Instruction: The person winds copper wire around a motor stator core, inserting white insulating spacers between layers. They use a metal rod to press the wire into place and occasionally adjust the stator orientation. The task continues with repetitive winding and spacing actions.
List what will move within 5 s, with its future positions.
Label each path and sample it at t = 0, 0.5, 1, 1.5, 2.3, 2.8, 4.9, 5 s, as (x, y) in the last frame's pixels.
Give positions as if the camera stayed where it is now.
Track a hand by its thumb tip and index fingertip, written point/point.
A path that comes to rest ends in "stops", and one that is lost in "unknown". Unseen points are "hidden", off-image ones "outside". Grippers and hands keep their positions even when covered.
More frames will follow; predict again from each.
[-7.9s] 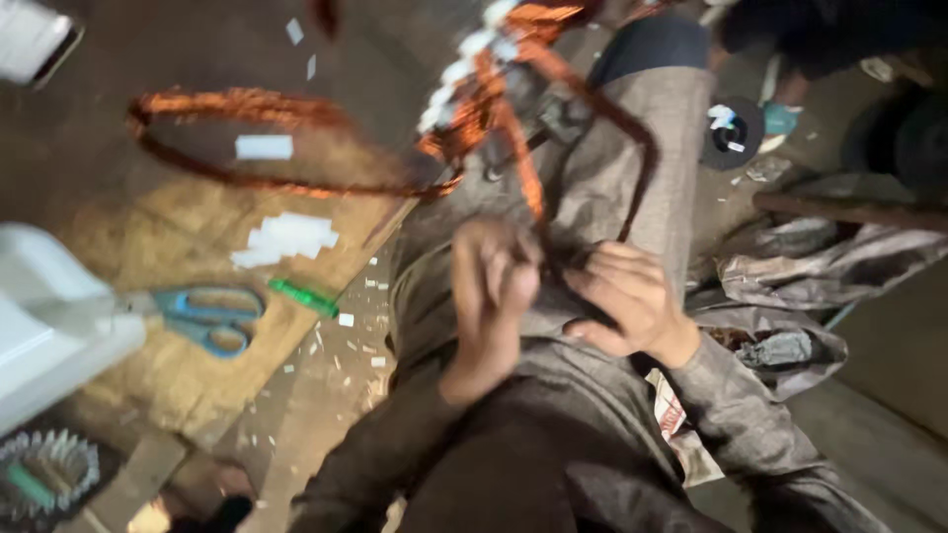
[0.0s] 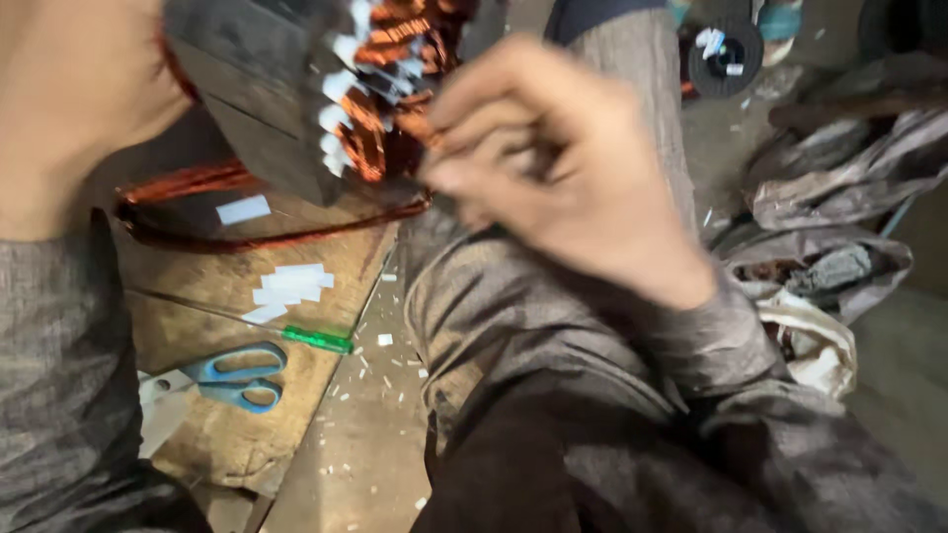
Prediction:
dark metal stator core with copper windings: (304, 81) (311, 61) (287, 88) (282, 90) (291, 92) (284, 91) (331, 65) (316, 58)
copper wire coil with loose loop: (441, 136) (386, 94) (476, 138) (444, 144) (448, 157) (441, 152) (477, 127) (482, 114)
left hand: (236, 42)/(228, 7) (278, 97)/(292, 83) (262, 95)/(265, 47) (207, 115)/(233, 65) (224, 122)/(231, 59) (219, 114)/(225, 47) (209, 51)/(217, 32) (212, 40)/(213, 24)
right hand: (438, 161)/(450, 104) (383, 134)/(408, 113) (454, 186)/(469, 159) (406, 155)/(416, 134) (402, 151)/(409, 135) (388, 131)/(406, 121) (508, 95)/(476, 76) (507, 78)/(465, 61)

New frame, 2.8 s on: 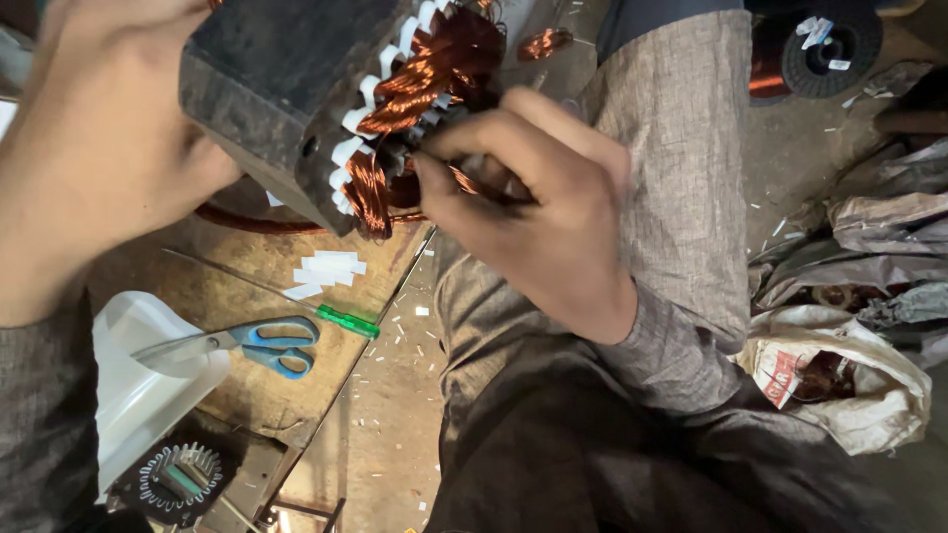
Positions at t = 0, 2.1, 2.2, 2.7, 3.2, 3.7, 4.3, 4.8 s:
dark metal stator core with copper windings: (326, 96) (380, 61) (366, 54) (307, 66) (296, 73) (304, 90) (382, 83) (416, 63)
copper wire coil with loose loop: (467, 175) (504, 153) (511, 140) (526, 135) (525, 146) (524, 141) (552, 129) (576, 119)
left hand: (265, 117)/(273, 55) (268, 42)/(276, 24) (272, 31)/(273, 16) (303, 89)/(282, 80) (327, 125)/(272, 61) (363, 196)/(257, 124) (472, 120)/(445, 89) (505, 111)/(348, 70)
right hand: (416, 150)/(433, 143) (539, 123)/(506, 104) (540, 105)/(496, 87) (404, 174)/(421, 155) (423, 156)/(434, 139) (465, 203)/(461, 168) (611, 184)/(578, 172) (656, 152)/(616, 151)

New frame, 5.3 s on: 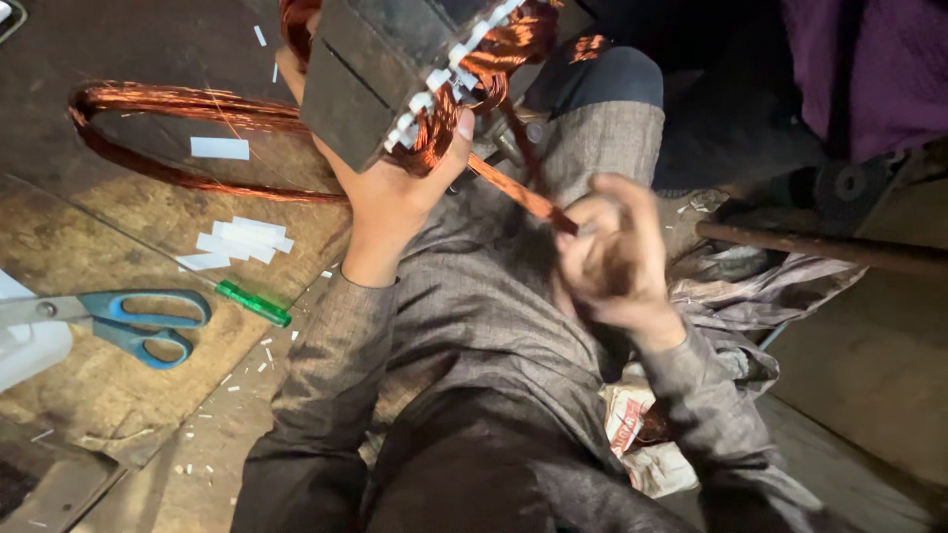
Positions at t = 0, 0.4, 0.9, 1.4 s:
dark metal stator core with copper windings: (403, 74) (389, 57) stops
copper wire coil with loose loop: (533, 185) (507, 146) (476, 153) (512, 160)
left hand: (467, 124)/(374, 69) (466, 104)/(366, 30) (464, 111)/(335, 37) (392, 186)/(292, 147)
right hand: (573, 262)/(596, 188) (586, 218)/(531, 186) (484, 273)/(488, 236) (538, 198)/(562, 95)

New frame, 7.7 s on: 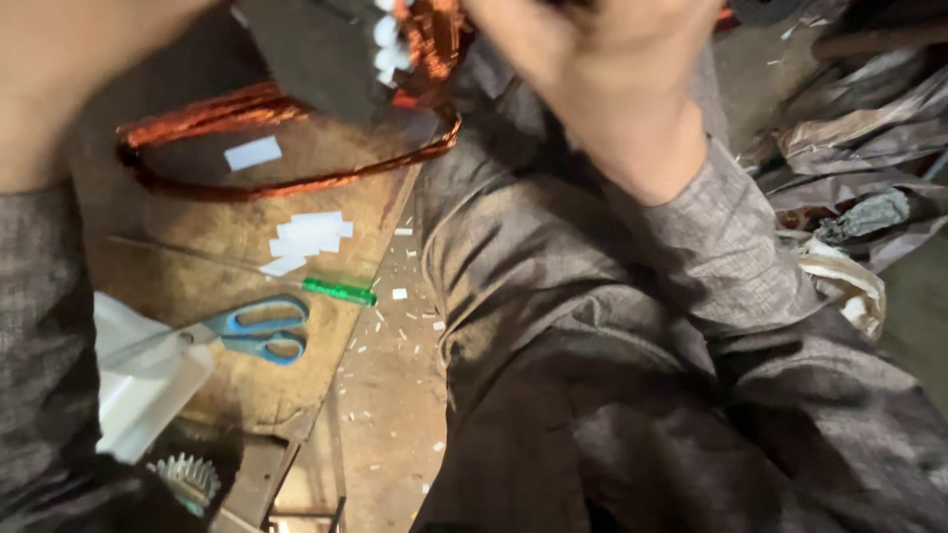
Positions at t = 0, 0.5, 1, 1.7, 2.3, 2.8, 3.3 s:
small white insulating strip: hidden hidden hidden (389, 188) (454, 198) (522, 208) outside

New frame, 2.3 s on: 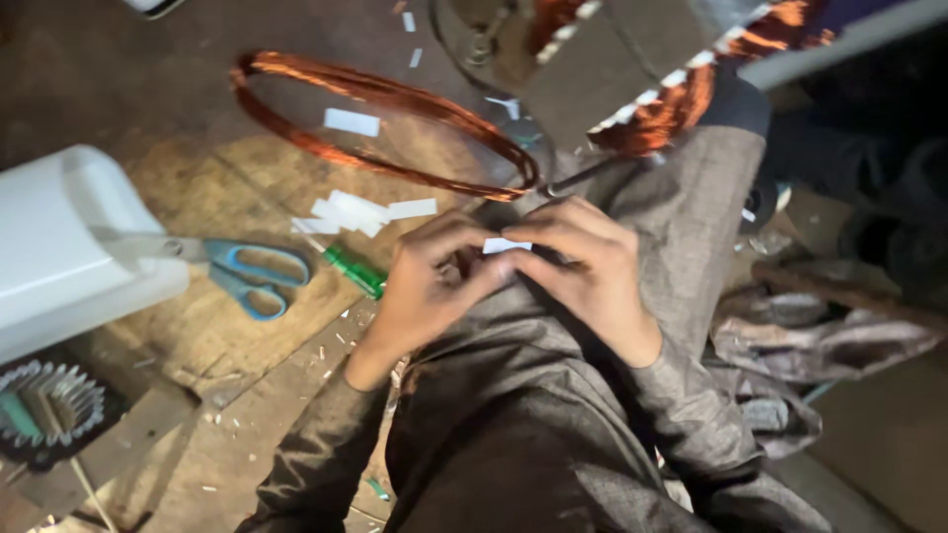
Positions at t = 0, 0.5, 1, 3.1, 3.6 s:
dark metal stator core with copper windings: (630, 71) (630, 71) (558, 36) hidden (415, 16)
small white insulating strip: (507, 246) (573, 278) (689, 77) hidden hidden
left hand: (503, 264)/(494, 243) (560, 286)/(544, 264) outside unknown
right hand: (512, 256)/(515, 231) (562, 287)/(569, 271) (691, 103)/(720, 104) unknown

